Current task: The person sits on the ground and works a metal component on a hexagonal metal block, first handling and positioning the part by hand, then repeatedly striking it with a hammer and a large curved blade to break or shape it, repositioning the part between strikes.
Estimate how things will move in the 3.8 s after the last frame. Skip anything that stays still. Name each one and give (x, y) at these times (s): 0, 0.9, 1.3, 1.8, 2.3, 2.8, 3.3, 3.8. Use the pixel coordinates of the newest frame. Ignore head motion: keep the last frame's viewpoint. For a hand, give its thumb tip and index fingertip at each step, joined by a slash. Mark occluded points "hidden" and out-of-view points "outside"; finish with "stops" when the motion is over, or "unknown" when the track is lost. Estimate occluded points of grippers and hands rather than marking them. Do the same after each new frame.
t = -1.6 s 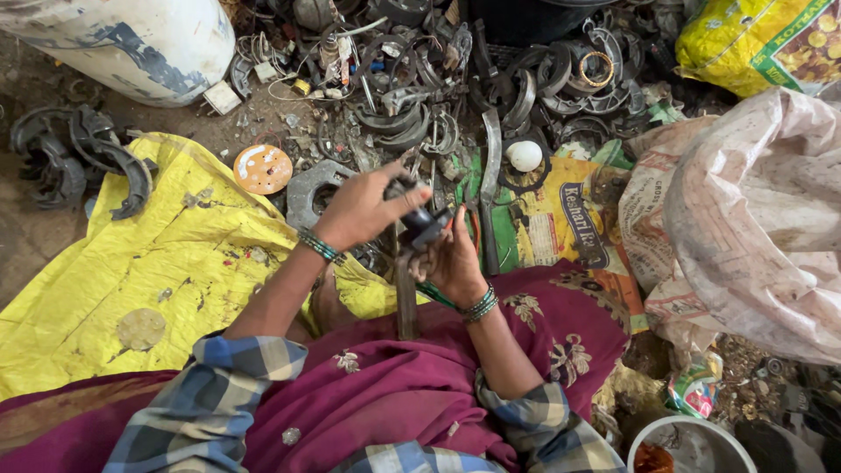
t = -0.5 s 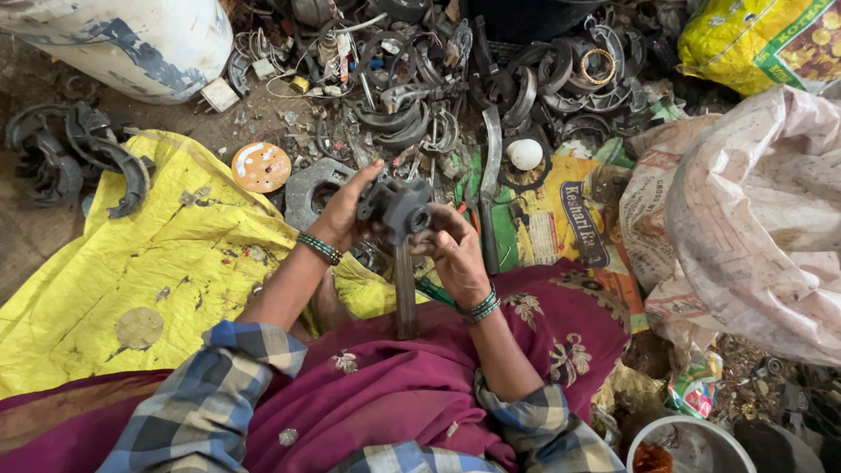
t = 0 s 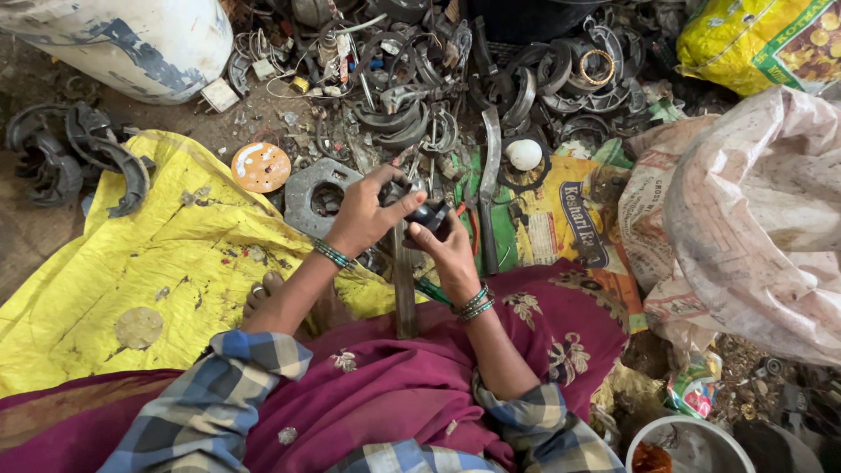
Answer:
black metal component: (420, 213) (418, 209) (425, 215) (352, 182) (335, 185) (345, 178) (357, 178) (356, 178)
wooden-handled hammer: (403, 269) (403, 269) (403, 269) (402, 248) (408, 233) (422, 212) (401, 207) (396, 203)
left hand: (419, 196)/(403, 185) (403, 218)/(417, 175) (423, 232)/(430, 186) (357, 200)/(350, 167) (344, 204)/(327, 167) (354, 197)/(333, 168) (357, 193)/(342, 171) (354, 189)/(343, 174)
right hand: (414, 228)/(421, 206) (438, 218)/(421, 218) (447, 221)/(428, 222) (413, 227)/(416, 216) (398, 238)/(405, 239) (414, 238)/(424, 220) (400, 242)/(417, 218) (397, 238)/(414, 214)

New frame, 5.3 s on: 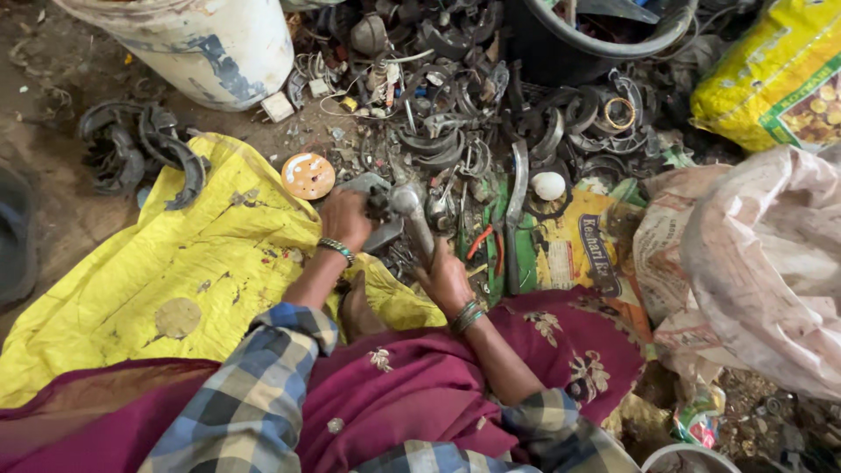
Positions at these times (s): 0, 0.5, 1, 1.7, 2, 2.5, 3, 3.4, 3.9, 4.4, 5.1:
wooden-handled hammer: (418, 230) (504, 204) (558, 259) (561, 271) stops
large curved blade: (515, 210) (515, 210) (515, 210) (517, 213) (526, 208) (432, 210) (493, 115) (445, 139) (433, 170) (412, 192) (420, 163)
left hand: (371, 222)/(365, 209) (383, 222)/(360, 211) (373, 225)/(355, 206) (382, 212)/(358, 198) (385, 209)/(375, 188) (374, 207)/(356, 198) (383, 214)/(366, 200) (388, 212)/(370, 202) (386, 211)/(370, 201) (384, 206)/(366, 197) (388, 205)/(369, 195)
right hand: (417, 267)/(432, 246) (485, 229)/(500, 218) (549, 238)/(560, 244) (495, 243)/(511, 250) (510, 229)/(519, 242) (436, 258)/(449, 255) (462, 235)/(468, 221) (459, 228)/(464, 232) (443, 243)/(455, 245) (428, 243)/(442, 236) (437, 230)/(449, 224)

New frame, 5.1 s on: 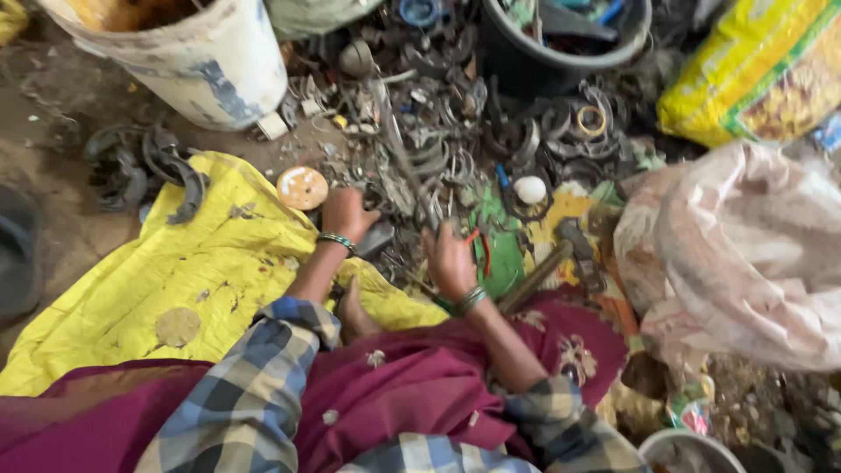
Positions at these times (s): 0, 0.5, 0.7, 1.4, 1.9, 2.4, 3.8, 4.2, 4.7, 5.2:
black metal component: (371, 204) (361, 204) (361, 205) (364, 202) (370, 220) (370, 213) (358, 219) (355, 220) (358, 209) (370, 209)
large curved blade: (406, 164) (500, 104) (461, 117) (443, 140) (407, 203) (467, 127) (439, 157) (411, 205) (412, 201) (403, 193)
left hand: (379, 213)/(360, 205) (369, 217)/(357, 200) (371, 214)/(352, 206) (381, 211)/(361, 208) (374, 209)/(346, 225) (366, 201)/(354, 224) (360, 213)/(329, 227) (328, 221)/(352, 189) (358, 216)/(353, 183) (372, 223)/(353, 200)
right hand: (427, 234)/(438, 228) (469, 207)/(465, 209) (448, 225)/(455, 227) (444, 229)/(452, 233) (415, 252)/(427, 249) (448, 232)/(450, 236) (437, 232)/(449, 235) (425, 258)/(433, 257) stops

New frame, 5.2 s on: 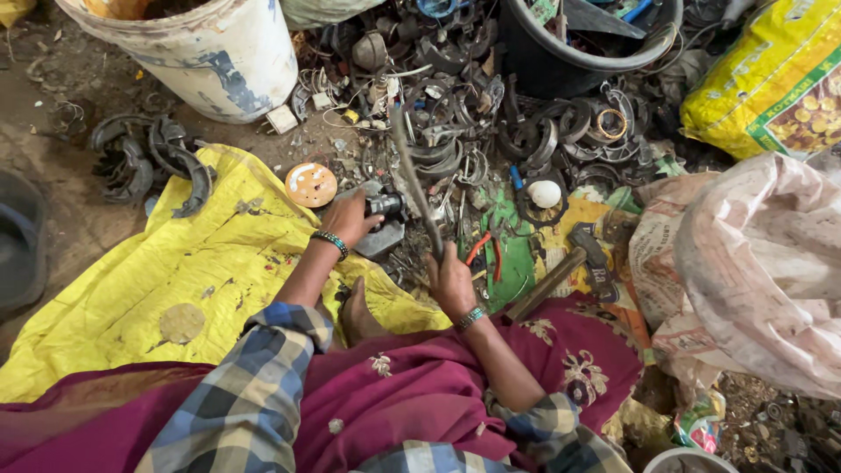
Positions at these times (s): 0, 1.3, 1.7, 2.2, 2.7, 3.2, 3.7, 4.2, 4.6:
black metal component: (381, 205) (382, 205) (385, 206) (386, 207) (385, 195) (383, 210) (381, 208) (371, 206) (367, 216)
large curved blade: (415, 191) (454, 142) (558, 91) (445, 103) (407, 171) (436, 199) (630, 90) (435, 130) (423, 188)
left hand: (382, 220)/(364, 195) (385, 219)/(366, 207) (386, 222)/(367, 207) (393, 220)/(372, 205) (395, 207)/(372, 200) (393, 216)/(367, 215) (390, 220)/(363, 219) (383, 215)/(355, 216) (375, 210)/(352, 201)
right hand: (429, 257)/(442, 254) (441, 224)/(450, 227) (498, 181)/(502, 180) (449, 203)/(462, 203) (425, 234)/(441, 220) (429, 236)/(439, 229) (524, 189)/(512, 189) (443, 224)/(453, 224) (439, 247)/(441, 256)

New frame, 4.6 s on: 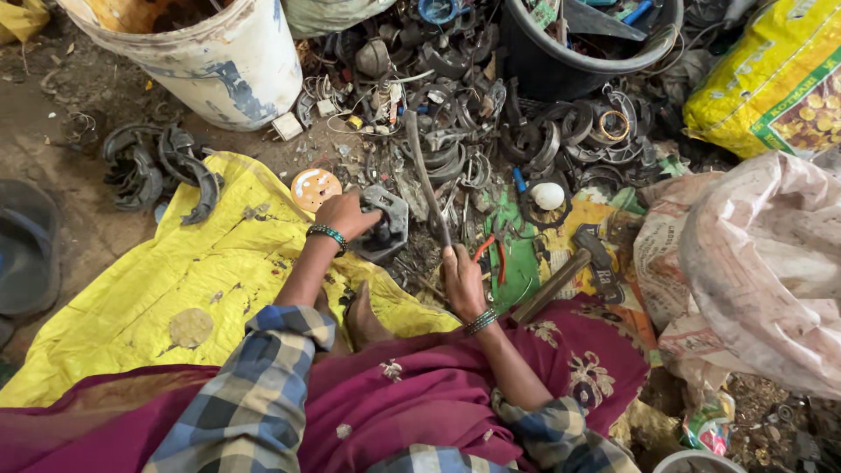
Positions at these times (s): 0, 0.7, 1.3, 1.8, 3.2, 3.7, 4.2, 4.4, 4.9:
large curved blade: (428, 191) (439, 177) (430, 194) (410, 208) (450, 152) (429, 205) (428, 213) (418, 206) (439, 192)
left hand: (381, 214)/(358, 205) (384, 240)/(355, 220) (375, 235)/(342, 225) (387, 228)/(362, 224) (391, 235)/(375, 237) (382, 205)/(362, 192) (385, 226)/(376, 190) stops
right hand: (445, 250)/(447, 258) (428, 260)/(447, 233) (432, 261)/(445, 233) (422, 272)/(431, 242) (453, 239)/(465, 222) (431, 270)/(441, 258) (424, 276)/(431, 257) (421, 277)/(424, 268) (436, 278)/(429, 274)

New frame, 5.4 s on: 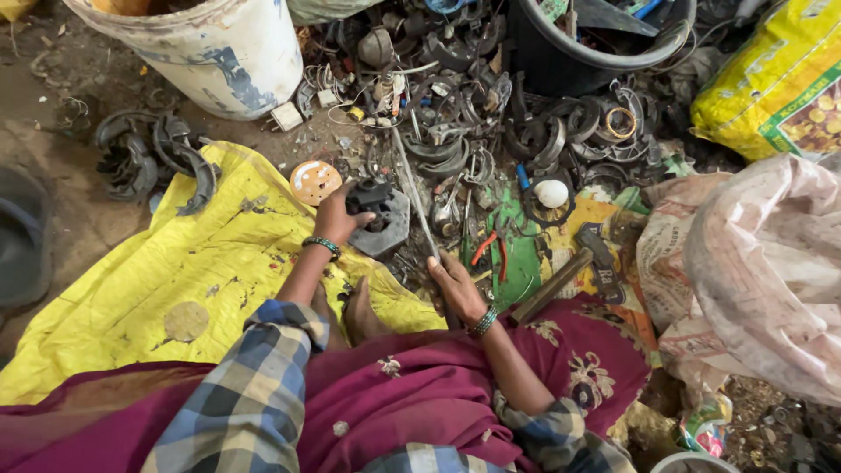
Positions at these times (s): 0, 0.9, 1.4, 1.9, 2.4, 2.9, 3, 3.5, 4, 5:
black metal component: (368, 201) (408, 214) (400, 211) (385, 198) (379, 206) (385, 207) (389, 207) (387, 211) (389, 209) (392, 219)
large curved blade: (420, 217) (426, 236) (421, 232) (420, 231) (421, 235) (423, 228) (423, 214) (407, 210) (414, 208) (573, 113)
left hand: (375, 216)/(357, 181) (400, 224)/(401, 198) (407, 233)/(386, 204) (384, 227)/(377, 184) (387, 227)/(370, 194) (387, 226)/(367, 211) (391, 226)/(370, 211) (395, 231)/(377, 222) (396, 234)/(373, 230) (406, 243)/(384, 240)
right hand: (431, 261)/(427, 268) (424, 268)/(430, 271) (425, 264)/(427, 267) (424, 268)/(428, 265) (425, 271)/(424, 279) (429, 279)/(431, 274) (432, 275)/(437, 257) (432, 273)/(436, 237) (425, 266)/(435, 253) (481, 234)/(500, 214)

